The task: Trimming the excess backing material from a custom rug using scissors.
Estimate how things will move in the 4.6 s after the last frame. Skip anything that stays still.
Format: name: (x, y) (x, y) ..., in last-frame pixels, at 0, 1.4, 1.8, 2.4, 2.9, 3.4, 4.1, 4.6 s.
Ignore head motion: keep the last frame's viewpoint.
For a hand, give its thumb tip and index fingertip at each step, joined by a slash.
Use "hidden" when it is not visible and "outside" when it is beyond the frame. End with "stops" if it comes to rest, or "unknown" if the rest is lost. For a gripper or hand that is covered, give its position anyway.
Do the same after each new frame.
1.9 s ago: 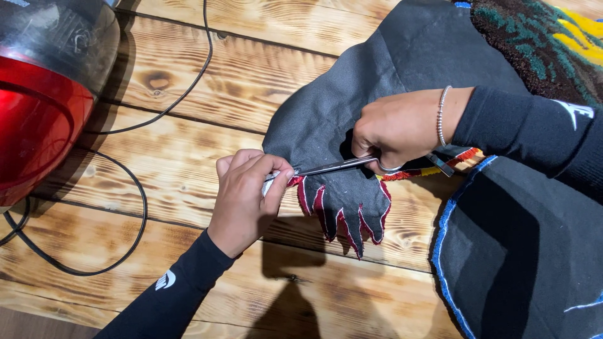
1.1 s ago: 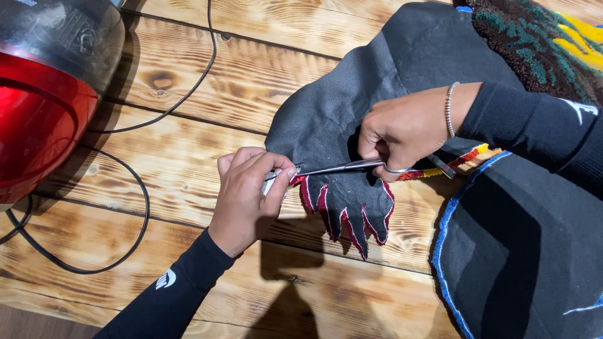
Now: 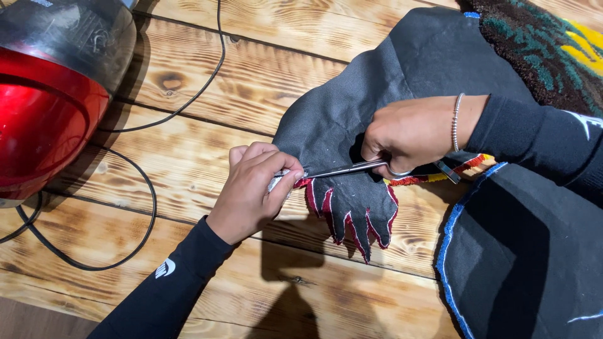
right hand: (389, 176)/(383, 175) (385, 176)/(379, 174) (385, 174)/(382, 167) (381, 172)/(376, 169) (378, 177)/(389, 161) (384, 170)/(377, 170) (383, 178)/(388, 165) (385, 176)/(377, 176)

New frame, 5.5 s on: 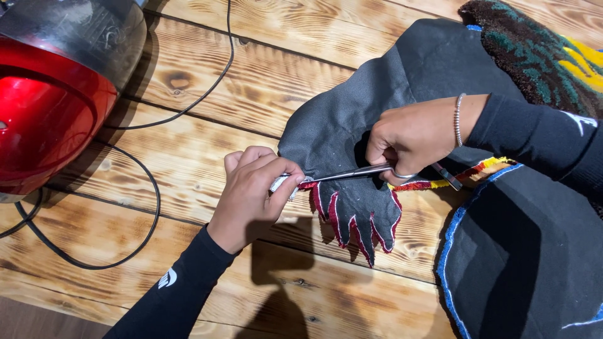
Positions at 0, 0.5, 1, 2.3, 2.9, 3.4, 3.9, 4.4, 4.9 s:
right hand: (392, 182)/(399, 173) (389, 183)/(383, 181) (392, 186)/(388, 184) (377, 196)/(394, 179) (376, 195)/(391, 188) (377, 198)/(396, 180) stops

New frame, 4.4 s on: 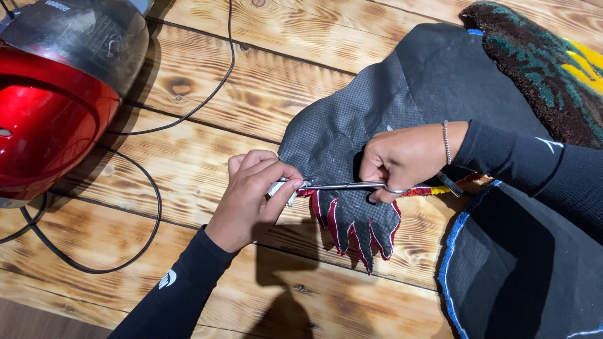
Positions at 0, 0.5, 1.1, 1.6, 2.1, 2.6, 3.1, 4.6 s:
metal scissors: (351, 186) (351, 186) (349, 184) (351, 185) (352, 182) (353, 180) (353, 180) (363, 198)
tufted rug with dark gray backing: (439, 91) (439, 91) (438, 92) (440, 93) (441, 92) (441, 91) (443, 89) (452, 111)
left hand: (302, 186)/(296, 181) (301, 184)/(296, 181) (300, 185)/(296, 182) (302, 186)/(298, 181) (304, 188)/(301, 182) (305, 187)/(302, 181) (306, 203)/(295, 173) (300, 179)/(296, 191)
right hand: (376, 205)/(395, 188) (378, 204)/(399, 187) (374, 201)/(390, 188) (377, 204)/(397, 179) (378, 201)/(400, 182) (383, 196)/(404, 172) (384, 195)/(401, 175) (384, 226)/(414, 205)

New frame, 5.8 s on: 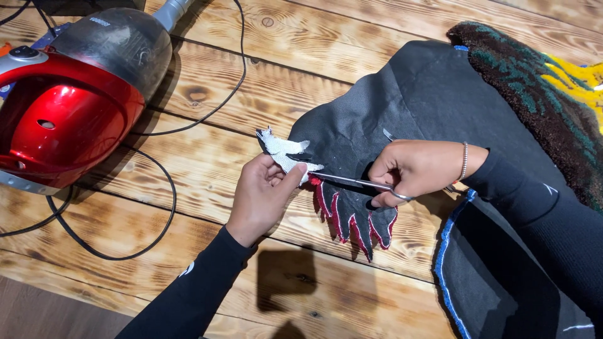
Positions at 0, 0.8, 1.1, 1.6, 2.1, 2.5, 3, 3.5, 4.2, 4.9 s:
metal scissors: (358, 183) (363, 177) (362, 179) (366, 179) (369, 177) (370, 177) (372, 178) stops
tufted rug with dark gray backing: (440, 109) (440, 105) (436, 103) (435, 105) (433, 102) stops
left hand: (303, 167)/(303, 161) (306, 170)/(310, 168) (305, 171)/(310, 165) (307, 169)/(313, 164) (314, 167)/(318, 164) (316, 166)/(311, 173) (319, 169)/(318, 172) (321, 172)/(323, 177) (322, 172)/(319, 178) (328, 173)/(319, 177)
right hand: (377, 208)/(404, 184) (385, 203)/(413, 179) (381, 202)/(410, 183) (385, 205)/(413, 179) (390, 201)/(415, 174) (388, 200)/(415, 177) (395, 202)/(419, 184) (397, 204)/(415, 190) (402, 198)/(406, 194) (398, 202)/(412, 195)

